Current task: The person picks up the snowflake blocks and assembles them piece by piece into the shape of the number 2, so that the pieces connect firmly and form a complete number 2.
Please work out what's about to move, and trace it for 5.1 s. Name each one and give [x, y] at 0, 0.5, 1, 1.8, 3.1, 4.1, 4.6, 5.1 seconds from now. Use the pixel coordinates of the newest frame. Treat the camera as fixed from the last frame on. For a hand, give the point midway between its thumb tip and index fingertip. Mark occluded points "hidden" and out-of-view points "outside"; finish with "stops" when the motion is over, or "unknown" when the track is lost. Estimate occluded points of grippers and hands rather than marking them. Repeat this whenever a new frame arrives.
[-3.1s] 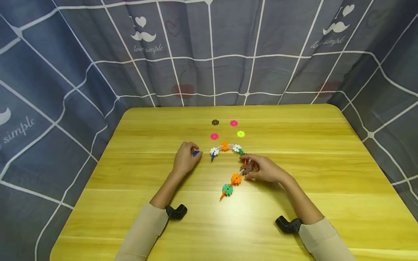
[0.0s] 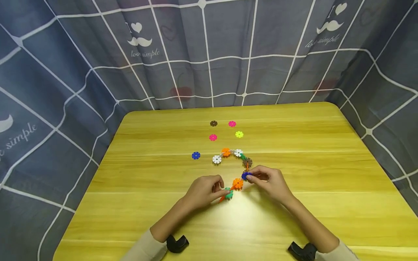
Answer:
curved multicolored chain of snowflake blocks: [247, 174] [253, 165] [254, 163] [252, 164] [252, 165] [243, 158] [249, 164] [253, 173]
blue snowflake block: [246, 175] [250, 184] [228, 188] [222, 188] [220, 186] [220, 188] [219, 187] [223, 204]
white snowflake block: [217, 159] [223, 150] [224, 148] [224, 148] [224, 148] [211, 146] [220, 145] [221, 156]
left hand: [226, 193] [227, 193] [226, 192] [220, 192] [220, 188] [219, 191] [219, 189] [216, 201]
right hand: [246, 180] [250, 186] [232, 190] [228, 187] [226, 180] [222, 182] [224, 184] [257, 185]

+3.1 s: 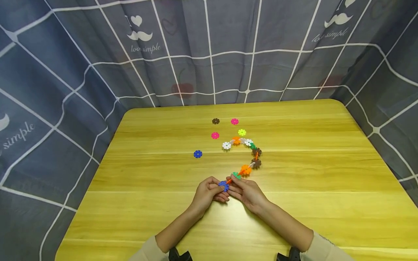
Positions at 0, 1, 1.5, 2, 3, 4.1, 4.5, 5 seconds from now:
curved multicolored chain of snowflake blocks: [256, 164] [246, 157] [252, 163] [257, 172] [239, 163] stops
blue snowflake block: [223, 186] [223, 188] [222, 187] [227, 204] [227, 204] [222, 199] stops
blue snowflake block: [198, 154] [198, 154] [198, 154] [198, 154] [190, 156] [234, 191] [229, 194] [228, 194]
white snowflake block: [227, 146] [213, 145] [223, 143] [223, 155] [205, 155] [204, 154] stops
left hand: [223, 188] [222, 190] [222, 189] [219, 201] [190, 157] [222, 203] [221, 203] [219, 200]
right hand: [229, 179] [224, 182] [227, 183] [260, 184] [241, 152] [237, 193] [231, 196] [229, 198]

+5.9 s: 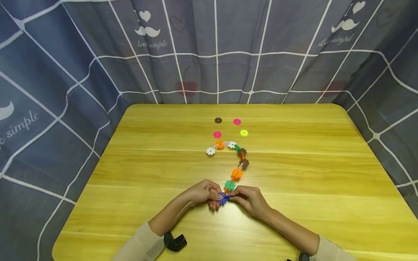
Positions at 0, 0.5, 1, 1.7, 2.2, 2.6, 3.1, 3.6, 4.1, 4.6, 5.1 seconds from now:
left hand: [221, 201] [220, 201] [216, 198] [217, 200] [218, 198] [218, 197] [218, 195] [218, 194] [219, 198] [203, 167] [211, 152]
right hand: [230, 201] [228, 201] [248, 179] [230, 198] [228, 197] [227, 197] [228, 195] [228, 192] [232, 195] [239, 159] [217, 141]

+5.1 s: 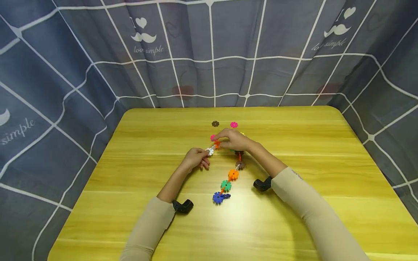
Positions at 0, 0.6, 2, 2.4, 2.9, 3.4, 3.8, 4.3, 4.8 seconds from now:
white snowflake block: [210, 151] [210, 152] [206, 162] [237, 154] [255, 179] [243, 198] [241, 197] [238, 198] [238, 199]
left hand: [208, 155] [210, 156] [206, 166] [236, 160] [220, 193] [224, 201] stops
right hand: [214, 144] [211, 153] [239, 149] [240, 156] [257, 180] [245, 199] [243, 198] [239, 199] [238, 200]

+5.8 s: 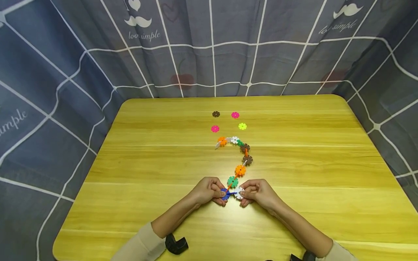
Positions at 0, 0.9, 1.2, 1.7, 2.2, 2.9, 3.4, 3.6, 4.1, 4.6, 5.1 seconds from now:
blue snowflake block: [233, 193] [231, 188] [231, 187] [233, 188] [229, 187] [232, 187] [230, 187] [231, 190] [232, 184] stops
white snowflake block: [239, 193] [238, 187] [238, 187] [238, 188] [247, 186] [237, 187] [234, 187] [235, 188] [235, 184] stops
left hand: [224, 194] [225, 185] [230, 190] [228, 193] [226, 192] [228, 191] [227, 192] [228, 193] [227, 187] stops
right hand: [238, 194] [238, 188] [238, 188] [239, 190] [245, 186] [237, 187] [233, 188] [233, 188] [235, 186] stops

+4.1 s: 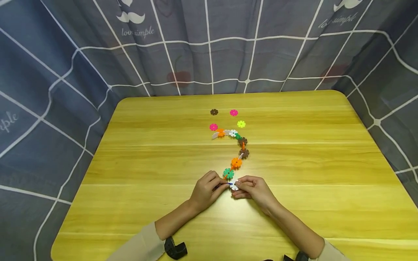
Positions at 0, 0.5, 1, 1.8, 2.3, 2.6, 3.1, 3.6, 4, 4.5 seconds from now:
white snowflake block: [234, 184] [234, 184] [236, 183] [235, 187] [241, 180] [241, 182] [244, 178] [241, 186] [241, 183] [244, 180]
left hand: [226, 187] [228, 187] [229, 186] [228, 191] [220, 177] [225, 186] stops

